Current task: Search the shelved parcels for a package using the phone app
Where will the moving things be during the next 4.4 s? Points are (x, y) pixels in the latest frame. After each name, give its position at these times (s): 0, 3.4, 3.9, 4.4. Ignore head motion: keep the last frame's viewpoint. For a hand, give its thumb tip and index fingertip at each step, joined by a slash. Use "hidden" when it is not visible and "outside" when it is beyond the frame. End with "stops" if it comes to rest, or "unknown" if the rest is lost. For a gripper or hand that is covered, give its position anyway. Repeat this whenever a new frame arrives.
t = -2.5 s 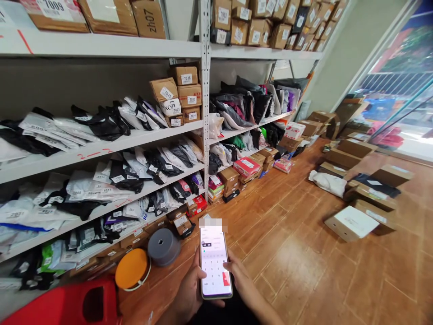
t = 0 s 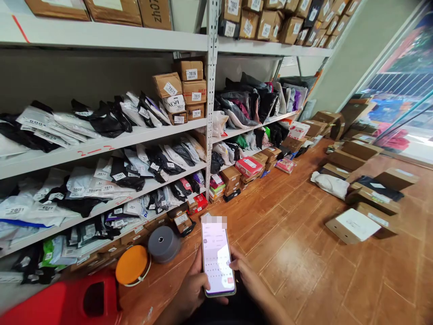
smartphone: (218, 258) (198, 191) (198, 195) (201, 194)
left hand: (209, 289)/(203, 238) (199, 184)/(196, 181) (197, 185)/(195, 182) (196, 187)/(195, 184)
right hand: (230, 266)/(216, 249) (206, 194)/(199, 190) (202, 199)/(195, 194) (207, 199)/(198, 193)

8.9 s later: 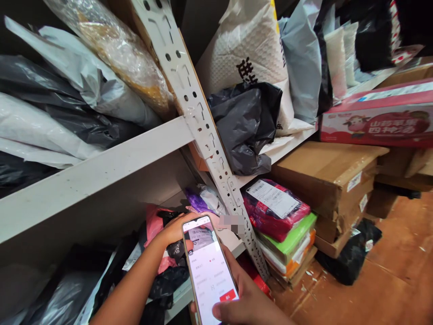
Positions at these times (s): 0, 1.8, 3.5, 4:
smartphone: (210, 271) (189, 300) outside outside
black mailer bag with white label: hidden (213, 253) (217, 274) (217, 274)
pale pink mailer bag: (215, 220) (215, 220) (224, 226) (223, 236)
right hand: (214, 318)/(205, 244) outside/(180, 270) outside/(160, 285) outside/(180, 305)

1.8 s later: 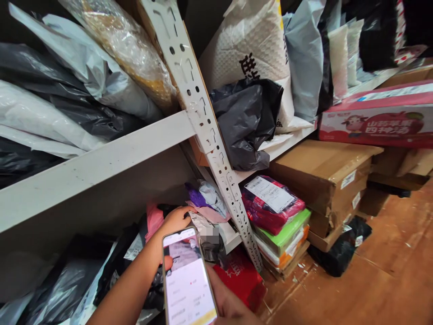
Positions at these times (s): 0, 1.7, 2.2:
smartphone: (188, 283) (176, 312) (183, 316)
black mailer bag with white label: (211, 244) (215, 261) (215, 261)
pale pink mailer bag: (210, 214) (222, 220) (221, 228)
left hand: (188, 218)/(197, 212) (214, 219)/(215, 222) (203, 236)/(208, 234)
right hand: outside/(179, 258) (191, 310)/(161, 270) outside/(180, 287)

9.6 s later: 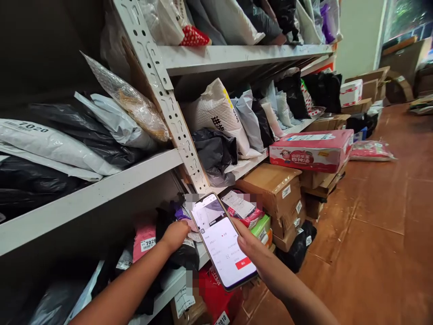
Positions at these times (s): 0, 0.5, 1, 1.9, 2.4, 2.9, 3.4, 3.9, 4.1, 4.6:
coral pink mailer bag: (144, 239) (144, 239) (144, 239) (144, 239) (144, 229) (143, 230) (142, 230) (142, 230) (144, 229) (147, 254)
black mailer bag with white label: (185, 254) (180, 249) (183, 248) (174, 238) (184, 247) stops
left hand: (189, 230)/(192, 233) (170, 235)/(176, 228) (174, 234)/(184, 227) (186, 251)/(191, 237) (156, 238)/(158, 234) (153, 244)/(154, 231) (154, 245)/(152, 233) (154, 246)/(151, 234) (159, 236)/(158, 230) (169, 218)/(165, 229)
right hand: (236, 234)/(216, 216) (228, 232)/(217, 217) (227, 234)/(215, 220) (227, 233)/(219, 221) (229, 232)/(219, 220) (233, 234)/(221, 219) (230, 238)/(217, 223) (226, 251)/(217, 225) (230, 267)/(219, 223) (221, 264)/(221, 222)

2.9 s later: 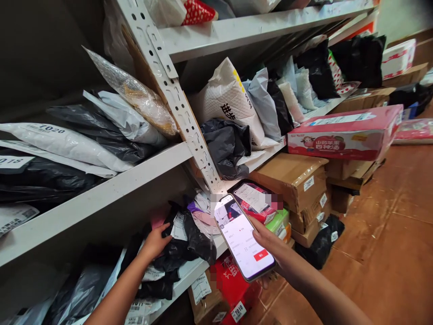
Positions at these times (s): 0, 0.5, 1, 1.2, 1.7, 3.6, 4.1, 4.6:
smartphone: (244, 237) (239, 241) (239, 242) (238, 236) (235, 239) (179, 248) (180, 247) (187, 243)
coral pink mailer bag: (158, 223) (157, 223) (157, 223) (159, 222) (163, 246) (156, 218) stops
left hand: (169, 236)/(169, 223) (170, 236)/(167, 225) (170, 237)/(167, 226) (174, 228)/(172, 223) (182, 212)/(179, 221) unknown
right hand: (249, 230)/(235, 214) (245, 234)/(230, 218) (242, 247)/(230, 220) (247, 264)/(233, 218) (236, 260)/(235, 216) (193, 230)/(173, 232) (184, 243)/(180, 229) (191, 264)/(190, 223)

